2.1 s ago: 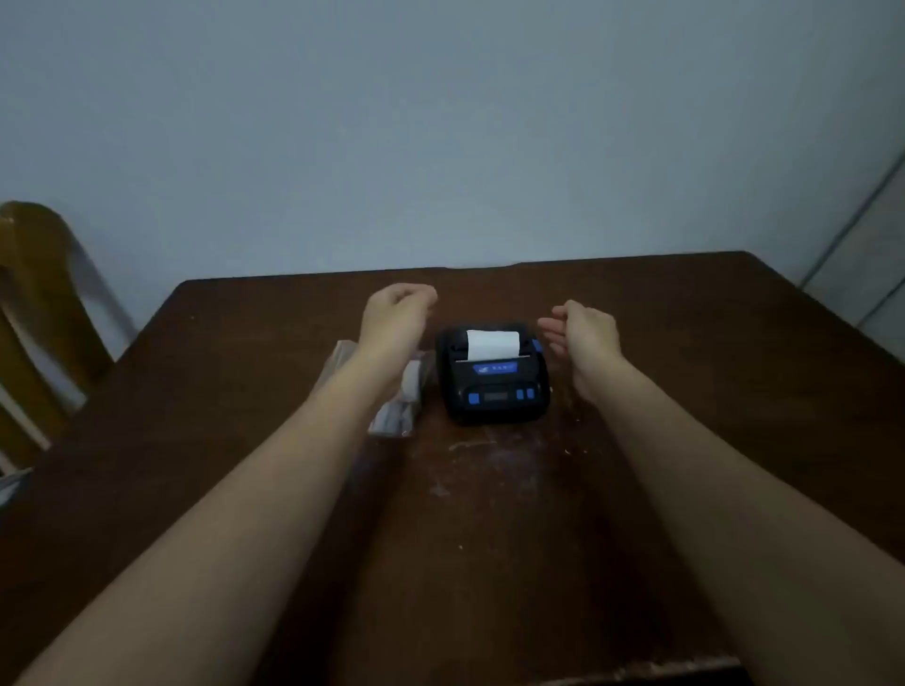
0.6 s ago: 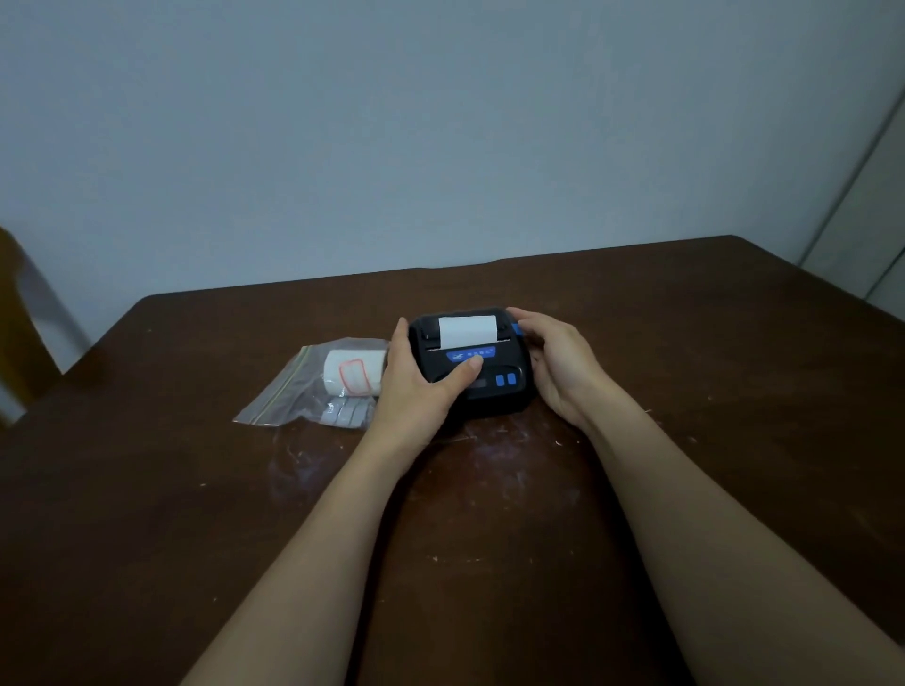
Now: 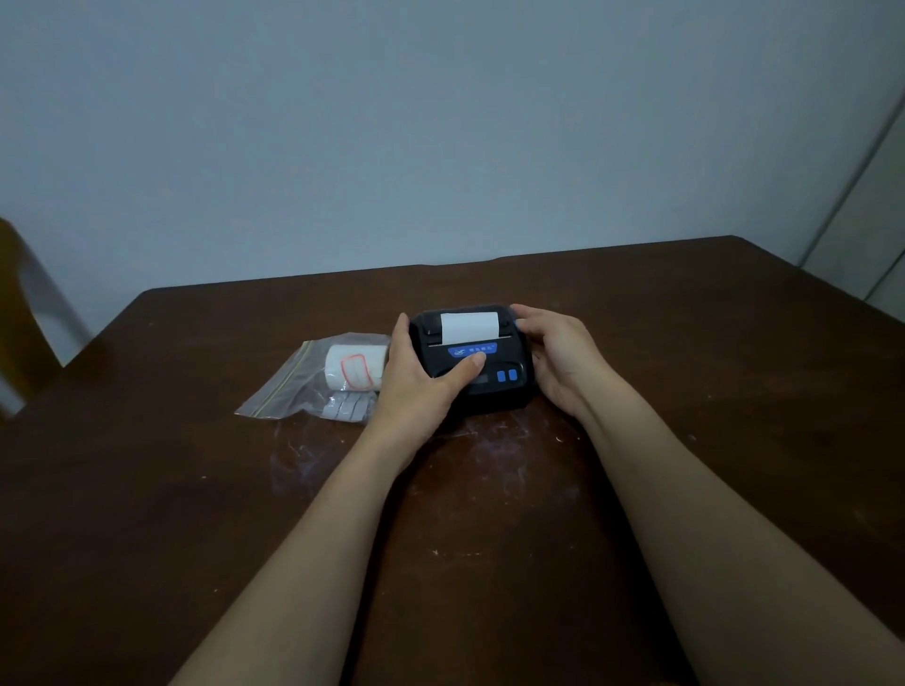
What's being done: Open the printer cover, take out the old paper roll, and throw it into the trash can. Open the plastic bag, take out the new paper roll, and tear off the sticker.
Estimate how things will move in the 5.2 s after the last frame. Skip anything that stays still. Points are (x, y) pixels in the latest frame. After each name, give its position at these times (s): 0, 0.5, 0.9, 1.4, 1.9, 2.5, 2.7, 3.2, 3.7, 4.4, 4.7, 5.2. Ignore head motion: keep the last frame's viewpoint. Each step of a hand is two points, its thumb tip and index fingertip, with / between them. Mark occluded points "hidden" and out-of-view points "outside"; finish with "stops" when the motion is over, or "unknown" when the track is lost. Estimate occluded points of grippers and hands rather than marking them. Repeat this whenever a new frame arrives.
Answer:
nearly empty white paper roll: (470, 327) (470, 327) (470, 327) (470, 327) (455, 320) (538, 296) (627, 347) outside outside outside hidden hidden
left hand: (482, 353)/(402, 307) (482, 353)/(387, 305) (480, 355)/(390, 303) (451, 333)/(430, 327) (448, 331)/(444, 326) (457, 349)/(447, 306) (513, 378)/(511, 332) outside/(903, 523) outside outside outside (432, 409)/(454, 408)
right hand: (517, 330)/(508, 313) (520, 334)/(510, 307) (518, 329)/(518, 303) (509, 294)/(500, 324) (475, 324)/(470, 334) (558, 308)/(555, 308) (644, 331)/(629, 328) outside outside outside outside (550, 429)/(524, 418)

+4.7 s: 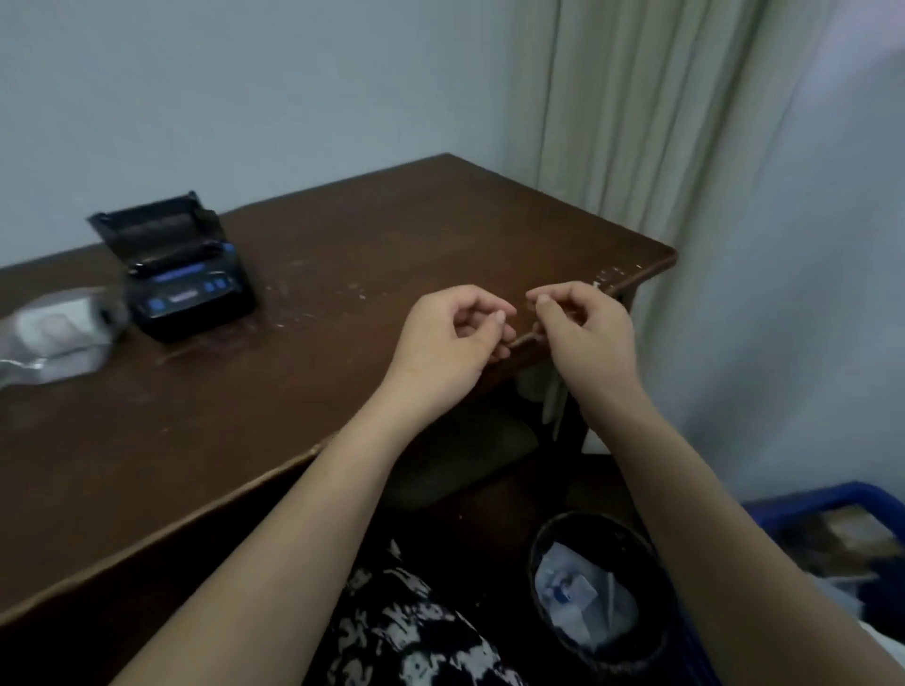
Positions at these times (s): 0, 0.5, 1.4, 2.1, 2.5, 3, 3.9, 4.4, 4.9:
clear plastic zip bag: (50, 342) (50, 342) (35, 356) outside outside outside (23, 362) (16, 369) (11, 369)
full white paper roll with red-bordered sticker: (62, 325) (62, 325) (62, 325) (4, 366) outside hidden hidden hidden hidden
left hand: (499, 314)/(518, 313) (107, 311)/(121, 301) outside outside outside outside (26, 301)/(18, 308) outside/(17, 303) outside/(13, 309)
right hand: (544, 294)/(526, 293) (230, 302)/(205, 299) (41, 300)/(8, 302) (15, 298)/(11, 305) outside outside (16, 279)/(11, 296) outside/(1, 298) outside

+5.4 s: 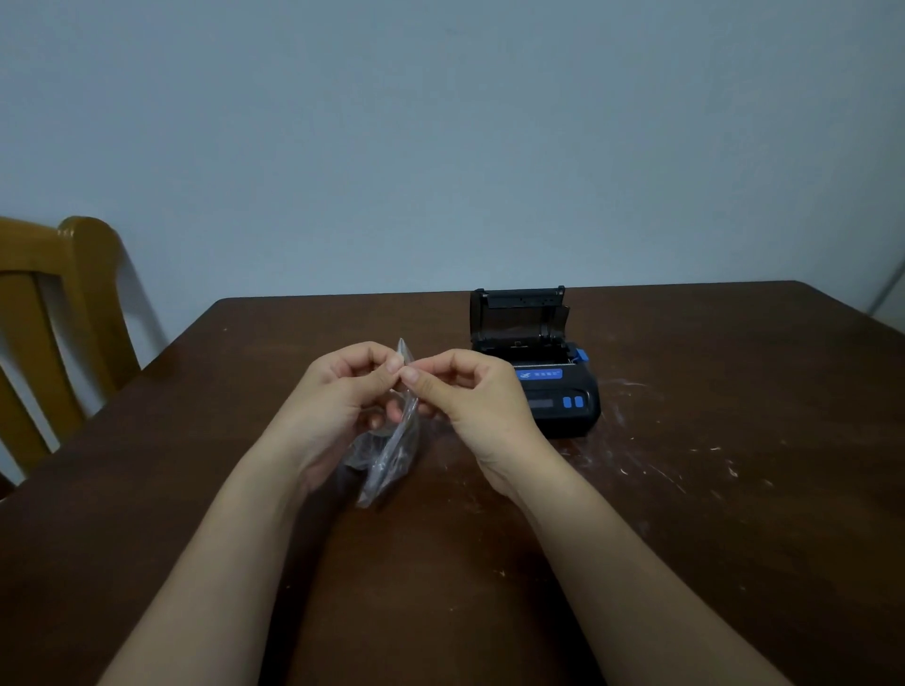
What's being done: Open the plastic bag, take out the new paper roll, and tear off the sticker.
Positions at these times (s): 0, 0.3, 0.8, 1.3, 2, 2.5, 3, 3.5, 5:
clear plastic zip bag: (390, 438) (393, 438) (393, 427) (400, 423) (390, 410) (392, 405) (380, 372) (389, 391) (393, 365)
full white paper roll with red-bordered sticker: hidden hidden hidden hidden (387, 429) (392, 425) (380, 399) (367, 395) (481, 325)
left hand: (404, 363)/(410, 378) (408, 368)/(416, 387) (398, 353)/(410, 366) (421, 367)/(424, 379) (397, 348)/(405, 356) (394, 353)/(405, 366) (336, 305)/(343, 314) (331, 364)/(329, 364) (377, 344)/(380, 306)
right hand: (401, 373)/(403, 372) (414, 365)/(408, 381) (416, 357)/(415, 376) (424, 363)/(420, 371) (405, 374)/(412, 362) (415, 370)/(416, 362) (417, 370)/(417, 346) (416, 389)/(415, 351) (495, 307)/(516, 304)

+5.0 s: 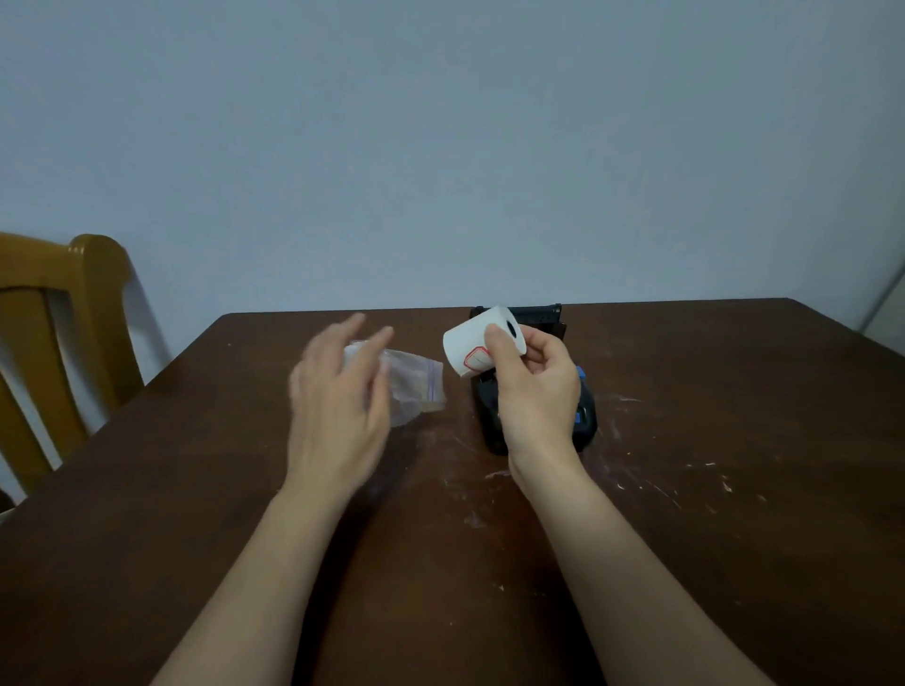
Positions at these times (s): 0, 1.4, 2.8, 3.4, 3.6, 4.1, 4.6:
full white paper roll with red-bordered sticker: (481, 342) (552, 342) (496, 336) (502, 337) (502, 335) (490, 325) (520, 351)
left hand: (379, 360)/(382, 323) (543, 352)/(532, 331) (519, 348)/(487, 320) (528, 347)/(492, 320) (521, 344)/(491, 320) (485, 329)/(474, 325) (500, 324)/(512, 342)
right hand: (494, 325)/(514, 322) (553, 314)/(544, 328) (533, 345)/(523, 330) (539, 343)/(537, 342) (545, 340)/(542, 339) (554, 341)/(554, 348) (553, 345)/(542, 303)

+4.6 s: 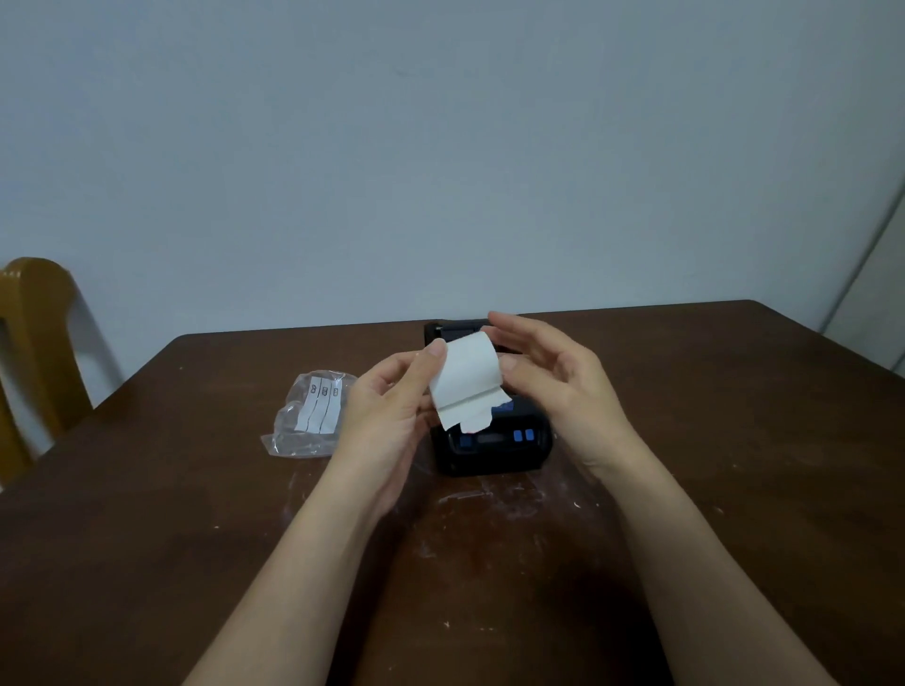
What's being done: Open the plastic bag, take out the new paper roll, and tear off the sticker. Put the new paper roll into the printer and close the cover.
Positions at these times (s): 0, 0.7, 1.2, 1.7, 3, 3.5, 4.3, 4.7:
black portable printer with hinged cover: (496, 424) (496, 424) (496, 424) (496, 424) (496, 424) (496, 424) (496, 424) (499, 404)
full white paper roll with red-bordered sticker: (465, 371) (492, 355) (490, 356) (488, 364) (486, 380) (483, 381) (490, 385) (490, 386)
left hand: (441, 344)/(458, 361) (443, 392)/(454, 375) (463, 397)/(466, 384) (462, 386)/(470, 375) (464, 386)/(476, 386) (466, 388)/(478, 393) (468, 400)/(479, 394) (468, 402)/(477, 393)
right hand: (499, 363)/(487, 319) (520, 355)/(517, 325) (520, 350)/(517, 327) (518, 346)/(522, 337) (521, 356)/(500, 379) (520, 356)/(499, 376) (539, 336)/(523, 324) (540, 336)/(524, 323)

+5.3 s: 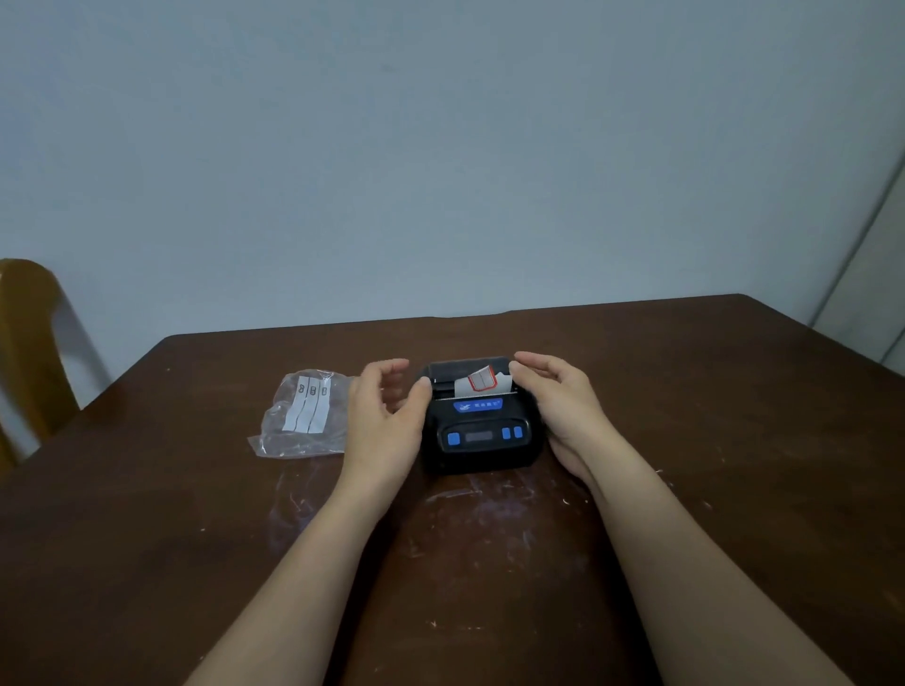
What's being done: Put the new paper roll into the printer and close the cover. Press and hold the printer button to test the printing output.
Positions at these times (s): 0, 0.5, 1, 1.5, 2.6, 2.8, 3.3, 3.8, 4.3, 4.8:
left hand: (424, 373)/(415, 357) (424, 384)/(433, 387) (425, 395)/(422, 384) (423, 386)/(433, 370) (450, 426)/(426, 381) stops
right hand: (509, 366)/(511, 356) (516, 376)/(512, 359) (517, 383)/(511, 361) (526, 369)/(518, 351) (533, 404)/(527, 380) (525, 421)/(528, 382) (527, 431)/(531, 385) stops

